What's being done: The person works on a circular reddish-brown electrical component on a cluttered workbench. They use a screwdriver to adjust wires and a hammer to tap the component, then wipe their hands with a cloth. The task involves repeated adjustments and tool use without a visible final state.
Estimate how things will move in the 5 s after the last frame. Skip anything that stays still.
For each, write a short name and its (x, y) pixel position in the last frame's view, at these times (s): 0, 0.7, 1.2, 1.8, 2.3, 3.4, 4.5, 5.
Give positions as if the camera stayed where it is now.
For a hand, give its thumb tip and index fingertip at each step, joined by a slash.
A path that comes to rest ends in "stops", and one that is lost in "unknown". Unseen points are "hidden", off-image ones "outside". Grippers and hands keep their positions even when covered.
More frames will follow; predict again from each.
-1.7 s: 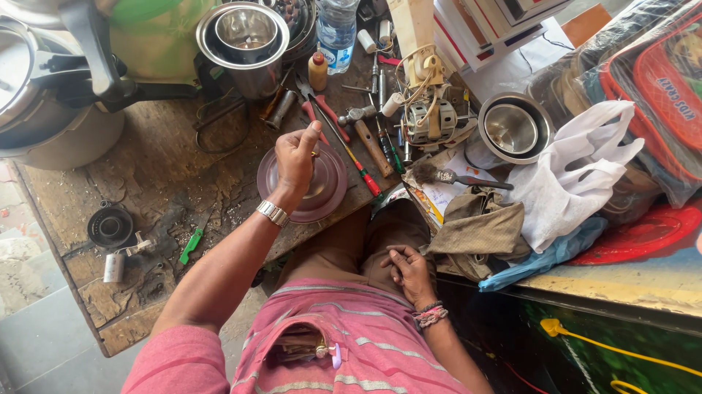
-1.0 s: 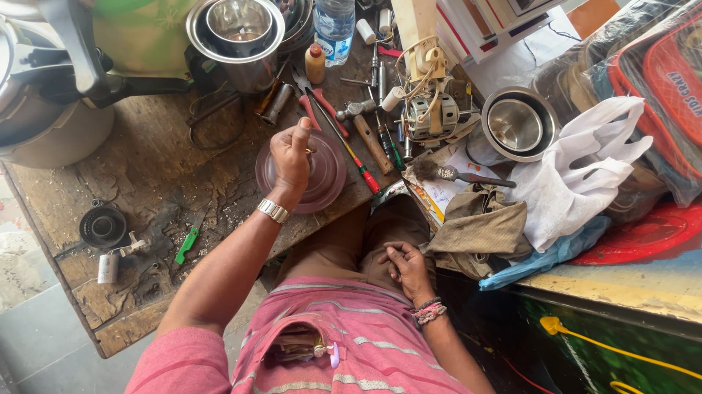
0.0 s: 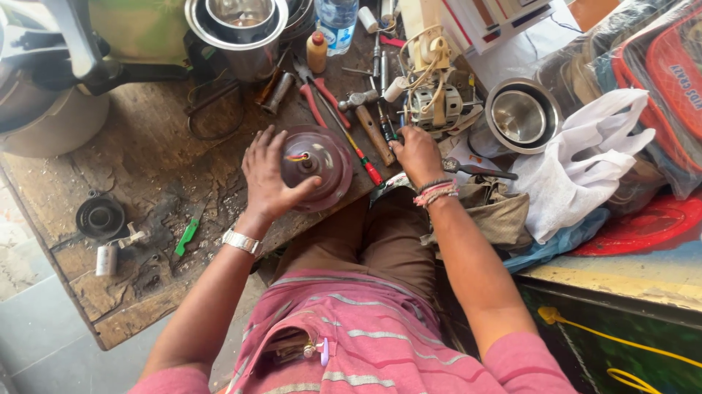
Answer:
black-handled screwdriver: (385, 123) (385, 123) (389, 126) (366, 122) (350, 121) (338, 111) (324, 67) (322, 55)
left hand: (319, 182)/(284, 131) (335, 182)/(292, 140) (337, 177)/(288, 137) (335, 173)/(289, 135) (336, 173)/(290, 136) (328, 154)/(293, 139) (323, 152)/(306, 128) (325, 155)/(307, 129)
right hand: (392, 140)/(401, 135) (385, 148)/(399, 137) (392, 145)/(409, 132) (378, 114)/(393, 80) (367, 121)/(372, 89) (354, 72)/(336, 78) (346, 55)/(342, 73) (359, 69)/(353, 80)

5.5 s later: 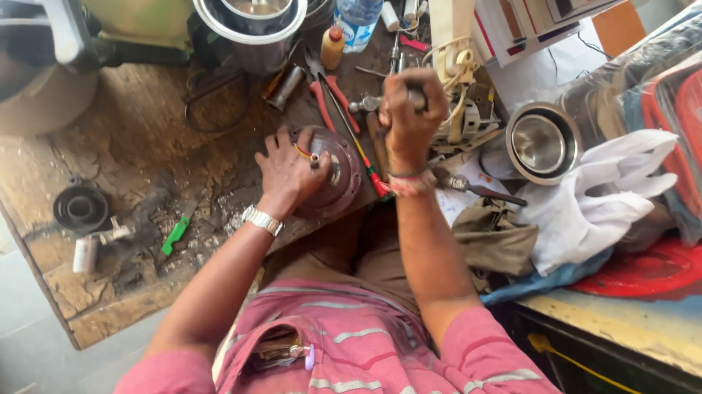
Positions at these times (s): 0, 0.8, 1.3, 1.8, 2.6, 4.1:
round reddish-brown fan motor: (319, 171) (299, 194) (300, 190) (295, 196) (313, 196) (318, 193)
black-handled screwdriver: (408, 101) hidden hidden hidden (391, 196) (384, 145)
left hand: (327, 161)/(310, 133) (323, 162)/(305, 183) (322, 148)/(310, 175) (298, 146)/(318, 162) (333, 209)/(282, 157) (335, 185)/(297, 145)
right hand: (394, 77)/(397, 85) (314, 227)/(326, 178) (313, 227)/(327, 173) (310, 229)/(320, 171) (429, 166)/(415, 177) (424, 101)/(418, 98)

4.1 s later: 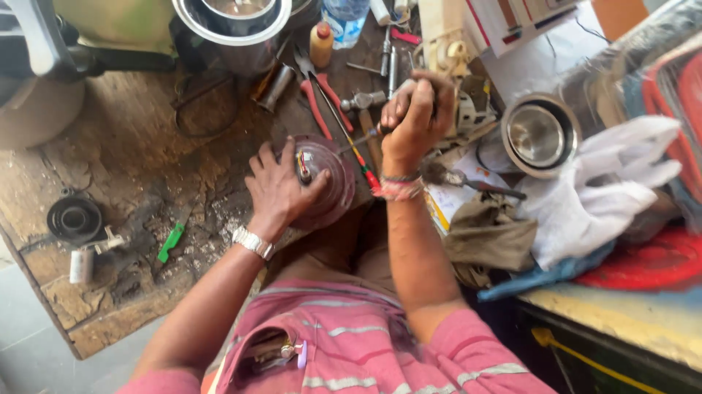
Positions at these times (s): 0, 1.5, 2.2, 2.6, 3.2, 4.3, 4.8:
black-handled screwdriver: (378, 130) (350, 174) (354, 164) (358, 154) (360, 173) (349, 161) (340, 160)
right hand: (422, 81)/(415, 77) (389, 133)/(375, 141) (390, 123)/(377, 131) (385, 90)/(374, 93) (398, 125)/(382, 129) (378, 104)/(366, 115) (361, 95)/(352, 101)

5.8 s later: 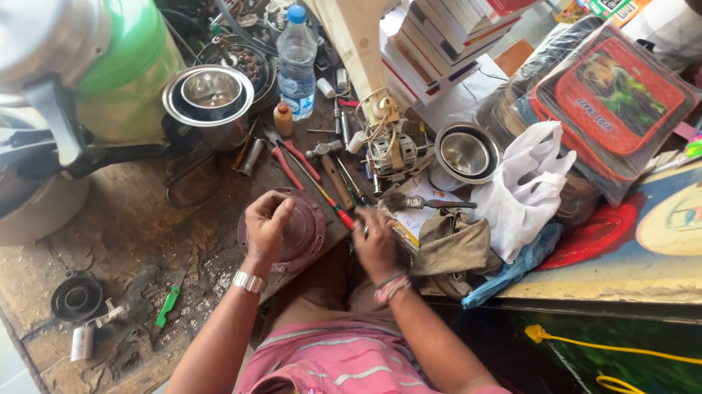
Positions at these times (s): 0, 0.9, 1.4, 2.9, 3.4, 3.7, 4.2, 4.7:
round reddish-brown fan motor: (282, 229) (335, 299) (280, 214) (277, 224) (278, 214) (281, 214) (285, 210) (285, 210)
left hand: (292, 201)/(292, 203) (362, 302)/(352, 301) (305, 173)/(300, 199) (294, 177)/(292, 203) (292, 174)/(293, 195) (293, 183)/(290, 184) (168, 239)/(217, 212) (163, 235)/(231, 194)
right hand: (355, 226)/(357, 213) (287, 267)/(294, 261) (370, 294)/(371, 302) (328, 302)/(330, 307) (332, 301)/(334, 305) (332, 298)/(334, 302) (361, 221)/(360, 212) (350, 206)/(358, 201)

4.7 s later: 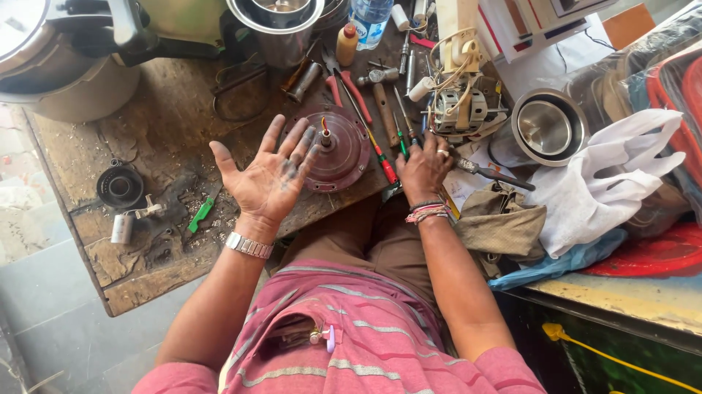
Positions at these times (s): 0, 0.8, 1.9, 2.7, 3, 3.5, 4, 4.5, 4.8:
khaki cloth rag: (499, 223) (510, 220) (431, 98) (377, 143) (356, 185) (422, 156) (441, 109) (408, 140) (427, 140)
small green-handled screwdriver: (403, 144) (523, 226) hidden hidden hidden hidden hidden hidden hidden
left hand: (208, 145)/(283, 115) (205, 149)/(280, 114) (276, 145)/(351, 115) (265, 125)/(340, 90) (247, 114)/(320, 70) (271, 120)/(359, 76) (282, 144)/(356, 98) (318, 162)/(379, 110) (271, 162)/(354, 120)
right hand: (400, 156)/(411, 152) (485, 224)/(527, 204) (426, 96)/(423, 90) (368, 170)/(367, 132) (357, 212)/(350, 179) (411, 164)/(421, 144) (438, 92)/(434, 81) (402, 126)/(399, 115) (433, 123)/(413, 114)

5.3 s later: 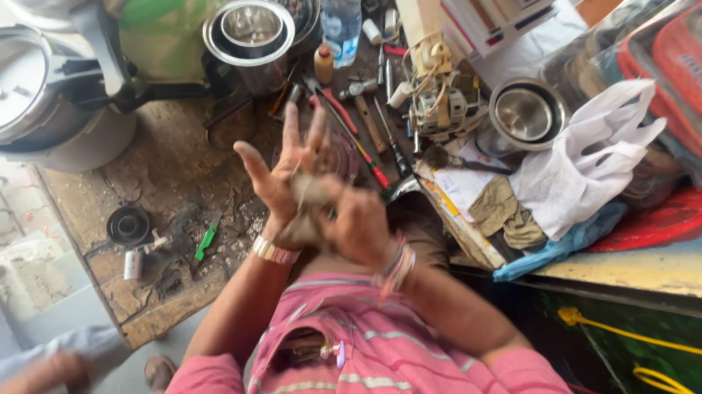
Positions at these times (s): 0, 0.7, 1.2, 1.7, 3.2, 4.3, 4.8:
round reddish-brown fan motor: (329, 160) (329, 160) (329, 160) (329, 160) (309, 174) (312, 171) (312, 169)
khaki cloth rag: (309, 208) (329, 183) (368, 158) (370, 174) (474, 189) stops
left hand: (228, 146)/(302, 102) (260, 126)/(310, 90) (273, 135)/(336, 108) (333, 180)/(369, 172) (320, 148)/(320, 140) (315, 139)/(315, 137) (312, 137)/(312, 130)
right hand: (314, 194)/(322, 167) (334, 187)/(350, 161) (358, 162)/(374, 143) (352, 167)/(372, 151) (329, 143)/(330, 147) (323, 147)/(325, 144) (331, 142)/(332, 139)

